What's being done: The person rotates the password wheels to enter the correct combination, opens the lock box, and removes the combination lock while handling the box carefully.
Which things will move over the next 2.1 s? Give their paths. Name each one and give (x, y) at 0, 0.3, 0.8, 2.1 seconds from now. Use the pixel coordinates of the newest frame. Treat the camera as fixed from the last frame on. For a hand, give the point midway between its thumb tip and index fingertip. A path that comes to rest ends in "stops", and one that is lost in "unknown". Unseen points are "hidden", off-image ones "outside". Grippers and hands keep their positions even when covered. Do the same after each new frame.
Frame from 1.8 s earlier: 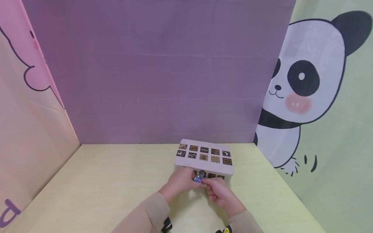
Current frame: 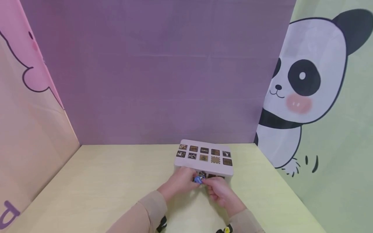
small blue combination padlock: (198, 179) (199, 179) (200, 180) (197, 203)
left hand: (199, 184) (199, 184) (200, 184) (194, 202)
right hand: (202, 181) (202, 182) (204, 182) (201, 200)

